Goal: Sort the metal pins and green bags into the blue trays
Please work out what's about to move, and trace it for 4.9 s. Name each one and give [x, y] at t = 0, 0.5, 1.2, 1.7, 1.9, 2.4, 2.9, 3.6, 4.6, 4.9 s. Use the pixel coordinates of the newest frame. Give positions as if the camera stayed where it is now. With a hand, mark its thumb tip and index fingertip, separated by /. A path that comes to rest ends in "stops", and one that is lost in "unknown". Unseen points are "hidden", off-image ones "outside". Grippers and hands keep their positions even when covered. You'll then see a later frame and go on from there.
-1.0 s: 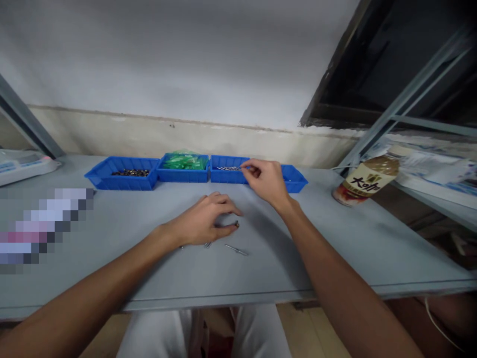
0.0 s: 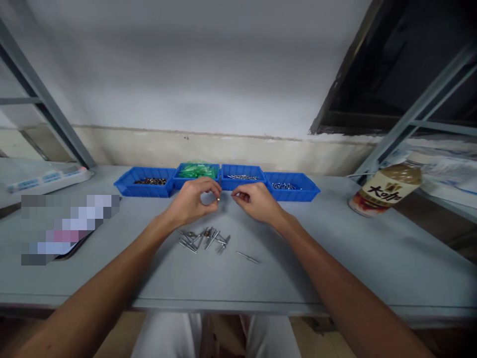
small dark screw: [218, 199] [161, 160] [197, 169] hidden hidden hidden hidden hidden hidden hidden
silver metal pin: hidden hidden hidden hidden hidden [218, 237] [221, 199] [222, 191] hidden hidden
silver metal pin: hidden hidden hidden hidden hidden hidden [221, 232] [221, 232] [231, 230] [234, 224]
left hand: [215, 200]/[217, 199] [163, 162]/[156, 150] [193, 173]/[192, 162] [147, 153]/[139, 148] [170, 164]/[169, 163] [209, 204]/[213, 206] [216, 197]/[214, 206] [215, 192]/[212, 203] [221, 223]/[221, 224] [227, 231]/[229, 224]
right hand: [237, 197]/[231, 199] [235, 201]/[229, 203] [234, 204]/[227, 205] [233, 205]/[227, 206] [231, 208]/[224, 208] [222, 232]/[215, 234] [229, 199]/[226, 201] [230, 191]/[229, 192] [240, 184]/[237, 188] [232, 194]/[229, 198]

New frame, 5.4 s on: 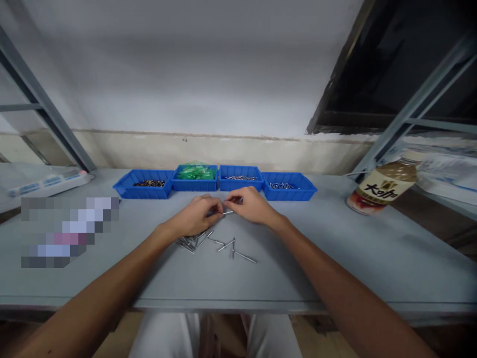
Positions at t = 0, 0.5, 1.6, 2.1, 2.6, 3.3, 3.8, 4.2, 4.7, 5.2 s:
silver metal pin: [227, 213] [216, 195] hidden hidden hidden hidden hidden hidden hidden hidden
silver metal pin: [224, 246] [224, 246] [224, 246] [228, 242] [232, 229] [225, 218] [222, 202] [223, 197] stops
left hand: [220, 214]/[221, 215] [219, 198]/[218, 195] [223, 208]/[222, 207] [222, 252]/[222, 234] [226, 230]/[225, 232] [222, 214]/[221, 215] [219, 201]/[216, 209] [220, 199]/[219, 203] [215, 194]/[216, 194] [215, 192]/[216, 192]
right hand: [227, 202]/[225, 208] [227, 203]/[225, 206] [251, 171]/[252, 171] [240, 180]/[238, 180] [237, 186]/[234, 186] [231, 222]/[230, 220] [227, 203]/[228, 206] [228, 200]/[228, 200] [228, 197]/[226, 199] [226, 204]/[224, 206]

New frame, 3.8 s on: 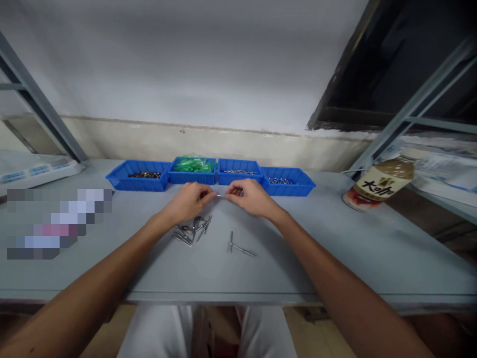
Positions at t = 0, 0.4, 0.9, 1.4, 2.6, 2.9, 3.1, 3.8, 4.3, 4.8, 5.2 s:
silver metal pin: [231, 242] [231, 242] [231, 242] [231, 242] [232, 245] [234, 230] [223, 180] [218, 187] [217, 182] [214, 184] [215, 189]
left hand: [218, 195]/[214, 203] [218, 193]/[217, 196] [213, 187]/[215, 188] [213, 186]/[214, 185] [232, 238]/[234, 240] [229, 222]/[228, 226] [218, 186]/[217, 187] [222, 197]/[224, 181] [221, 193]/[220, 177] [217, 193]/[217, 182] [218, 188]/[218, 194]
right hand: [226, 197]/[227, 200] [226, 194]/[226, 194] [226, 191]/[225, 193] [225, 198]/[222, 199] [227, 200]/[226, 201] [227, 200]/[226, 201] [223, 194]/[222, 198] [219, 191]/[218, 194] [220, 193]/[218, 170] [215, 196]/[213, 175] [217, 197]/[211, 177]

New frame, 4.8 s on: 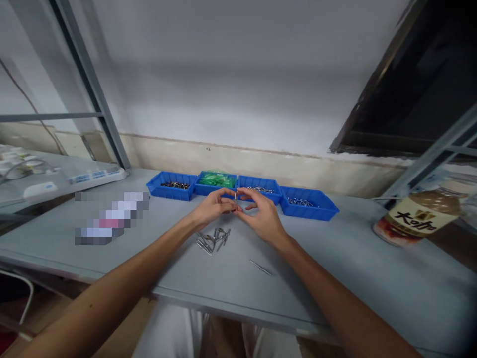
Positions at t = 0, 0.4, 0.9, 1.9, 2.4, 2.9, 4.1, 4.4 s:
silver metal pin: [236, 199] [236, 203] [244, 192] hidden hidden hidden hidden hidden
long silver metal pin: [261, 267] [261, 267] [261, 267] [262, 269] [252, 244] [237, 204] stops
left hand: [238, 207]/[238, 198] [240, 203]/[239, 208] [237, 197]/[236, 204] [233, 214]/[223, 219] [234, 212]/[225, 217] [234, 209]/[232, 213] [239, 211]/[239, 214] [240, 210]/[239, 212]
right hand: [236, 210]/[235, 191] [238, 211]/[234, 192] [245, 200]/[245, 181] [265, 264]/[264, 259] [258, 247]/[256, 250] [242, 206]/[241, 204] [237, 212]/[239, 195] [236, 215]/[237, 196]

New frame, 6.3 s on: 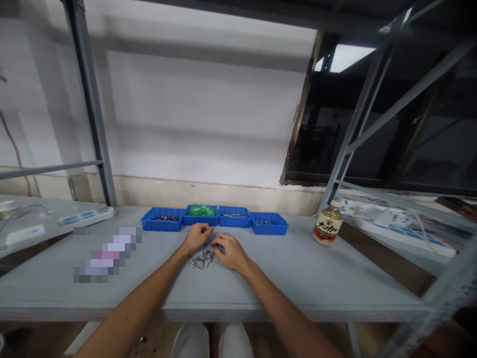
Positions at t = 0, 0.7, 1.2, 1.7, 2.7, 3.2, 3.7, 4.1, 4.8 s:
silver metal pin: hidden [214, 249] [230, 232] [236, 225] [231, 229] [227, 230] [224, 233] [226, 228] [230, 216]
left hand: [215, 227]/[205, 236] [214, 250]/[213, 244] [220, 255]/[218, 241] [226, 237]/[226, 231] [223, 233]/[224, 238] [222, 232]/[223, 235] [224, 236]/[224, 237] [223, 236]/[223, 238] [210, 234]/[216, 233]
right hand: [217, 248]/[210, 248] [216, 250]/[213, 250] [228, 232]/[227, 232] [238, 225]/[241, 228] [231, 229]/[232, 225] [232, 230]/[232, 228] [227, 236]/[226, 227] [225, 236]/[222, 228] [236, 216]/[233, 210]

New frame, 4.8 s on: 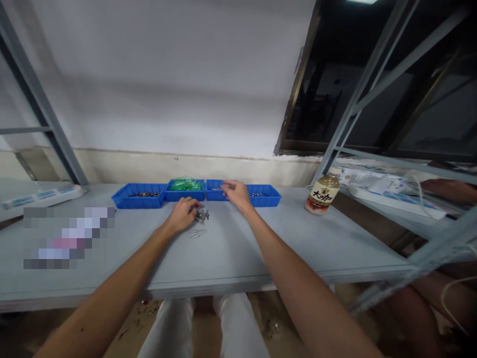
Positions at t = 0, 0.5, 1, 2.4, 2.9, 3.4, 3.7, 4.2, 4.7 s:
silver metal pin: hidden hidden [211, 212] [213, 206] [210, 207] [211, 205] [217, 199] [216, 188] hidden
left hand: [195, 209]/[202, 207] [200, 213]/[204, 210] [202, 212]/[203, 212] [202, 206]/[202, 212] [201, 205]/[201, 213] [203, 207]/[202, 214] stops
right hand: [223, 188]/[220, 182] [213, 212]/[204, 209] [215, 211]/[213, 211] [216, 207]/[214, 209] [213, 207]/[212, 205] [212, 207]/[211, 203] [220, 196]/[219, 194] [224, 189]/[222, 190] [212, 212]/[212, 213]

